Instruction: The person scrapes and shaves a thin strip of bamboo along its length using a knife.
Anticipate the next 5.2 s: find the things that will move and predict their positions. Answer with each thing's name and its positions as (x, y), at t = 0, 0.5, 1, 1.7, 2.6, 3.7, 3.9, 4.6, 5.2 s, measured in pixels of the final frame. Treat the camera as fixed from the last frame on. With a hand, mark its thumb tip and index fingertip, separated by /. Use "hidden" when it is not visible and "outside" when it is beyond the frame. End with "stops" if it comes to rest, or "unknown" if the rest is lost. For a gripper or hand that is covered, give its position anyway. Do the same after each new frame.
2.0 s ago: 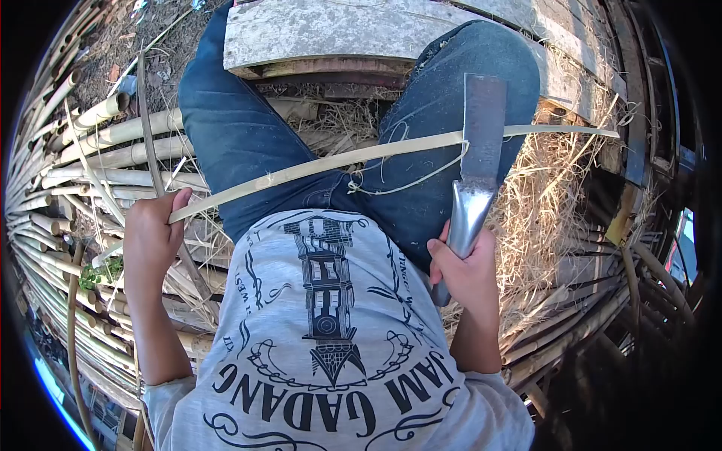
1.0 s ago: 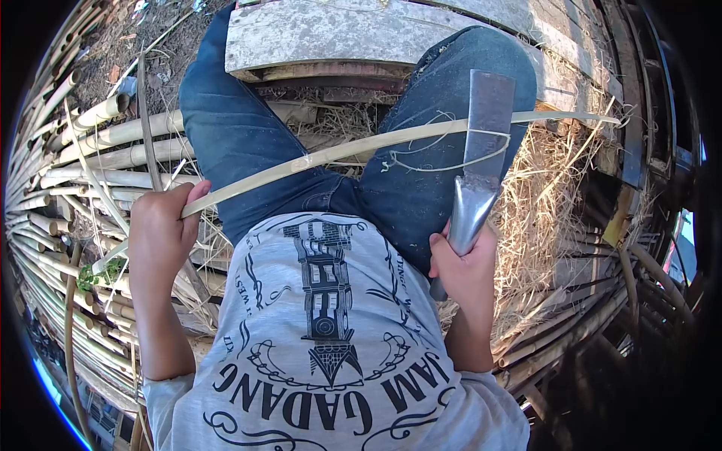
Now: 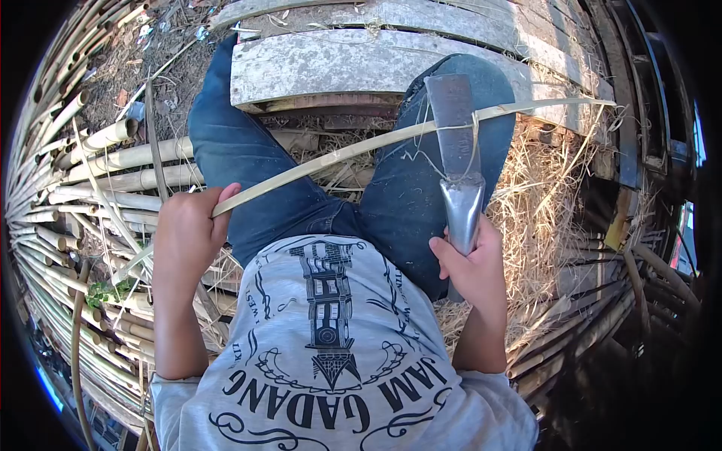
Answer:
thin bamboo strip: (361, 147) (366, 137) (406, 112) (474, 96) (502, 107) (506, 101) (506, 98) (506, 90) (515, 96)
broad steel knife: (461, 183) (425, 179) (497, 149) (499, 144) (515, 122) (538, 109) (593, 132) (512, 118) (558, 123)
left hand: (236, 192)/(221, 208) (267, 181)/(248, 197) (303, 160)/(270, 180) (368, 174)/(339, 206) (404, 164)/(364, 206) (396, 172)/(367, 217) (371, 181)/(338, 225) (392, 166)/(359, 211) (372, 171)/(350, 212)
right hand: (442, 234)/(450, 217) (429, 241)/(433, 211) (475, 203)/(480, 191) (509, 175)/(528, 168) (530, 148)/(543, 144) (545, 129)/(555, 133) (589, 141)/(588, 149) (528, 129)/(542, 128) (548, 126)/(544, 136)

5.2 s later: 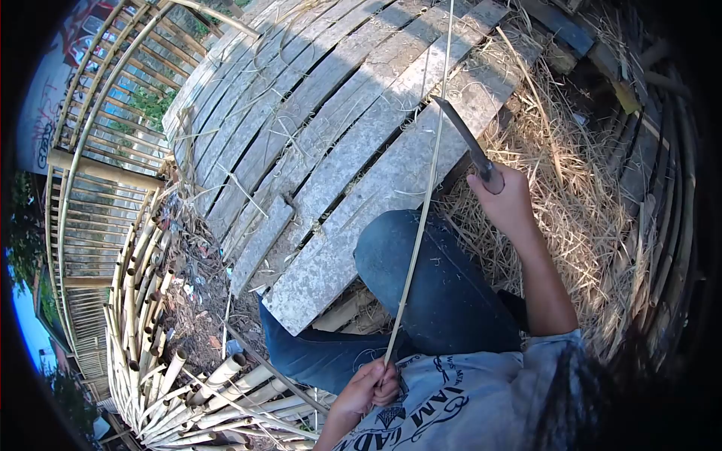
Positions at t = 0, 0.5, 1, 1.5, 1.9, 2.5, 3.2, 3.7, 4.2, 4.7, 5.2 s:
thin bamboo strip: (430, 186) (439, 197) (440, 186) (446, 195) (440, 214) (453, 225) (439, 236) (457, 259) (456, 283) (418, 324) (427, 309)
broad steel knife: (478, 158) (483, 120) (465, 157) (465, 214) (523, 127) (526, 127) (511, 130) (517, 167) (522, 190) (470, 180) (474, 182)
left hand: (376, 360)/(383, 381) (359, 365)/(370, 386) (385, 354)/(385, 378) (397, 366)/(395, 377) (389, 375)/(388, 380) (380, 383)/(374, 388) (379, 397)/(379, 402) (361, 416)/(362, 418) (368, 431)/(365, 426) (369, 409)/(350, 384) (395, 373)/(397, 393)
right hand: (472, 179)/(481, 181) (445, 160)/(442, 161) (444, 197)/(453, 204) (495, 221)/(502, 213) (539, 147)/(542, 146) (536, 148)/(540, 150) (526, 151)/(531, 150) (505, 197)/(518, 209) (497, 214)/(496, 213) (441, 219)/(444, 215) (442, 218)/(444, 214)

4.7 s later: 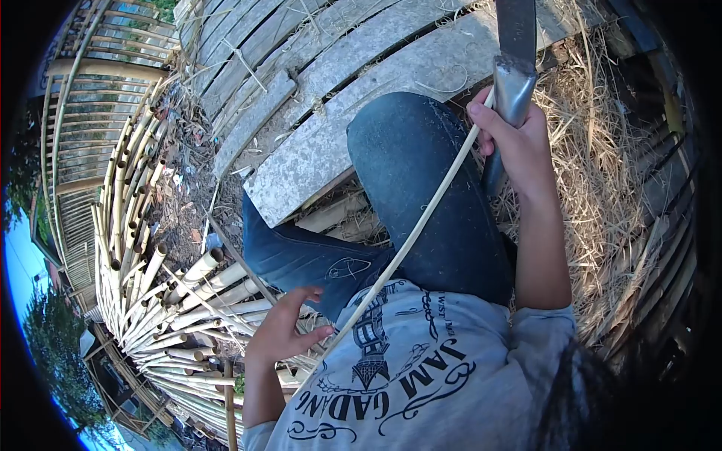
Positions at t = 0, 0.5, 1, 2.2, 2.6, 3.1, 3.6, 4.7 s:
thin bamboo strip: (415, 231) (430, 213) (463, 150) (465, 149) (447, 138) (467, 179) (434, 161) (429, 180)
broad steel knife: (514, 73) (519, 78) (462, 188) (576, 121) (485, 102) (563, 61) (557, 103) (511, 125)
left hand: (334, 329)/(319, 293) (373, 289)/(369, 315) (408, 253)/(396, 276) (395, 263)/(385, 267) (391, 257)/(379, 265) (375, 287)/(365, 289) (355, 289)/(353, 313) (344, 308)/(343, 329)
right hand: (471, 106)/(474, 106) (473, 105)/(475, 105) (486, 200)/(502, 199) (554, 140)/(557, 154) (503, 127)/(514, 123) (559, 87)/(564, 96) (537, 120)/(548, 130) (518, 146)/(532, 148)

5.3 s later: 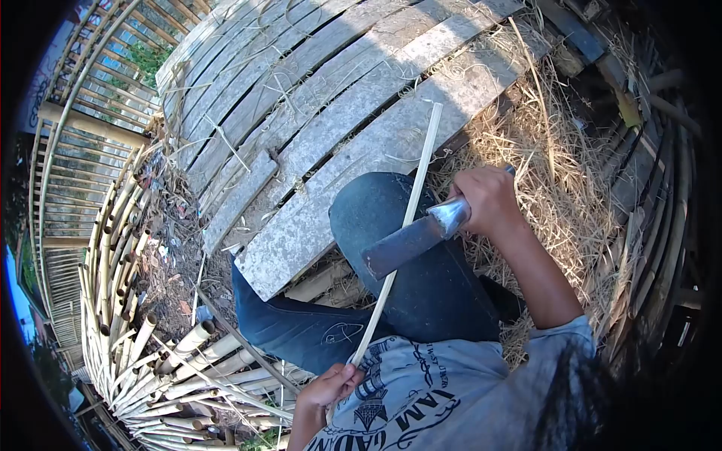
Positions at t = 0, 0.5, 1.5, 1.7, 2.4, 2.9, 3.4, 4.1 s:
thin bamboo strip: (406, 225) (407, 243) (411, 240) (394, 240) (409, 236) (403, 239) (404, 243) (401, 222)
broad steel knife: (437, 223) (507, 134) (437, 203) (476, 103) (431, 256) (432, 251) (447, 201) (435, 237)
right hand: (451, 199)/(463, 193) (491, 155)/(499, 168) (459, 198)/(464, 189) (488, 135)/(494, 138) (459, 252)/(460, 245) (456, 243)/(463, 228) (467, 196)/(475, 179) (465, 226)/(470, 213)

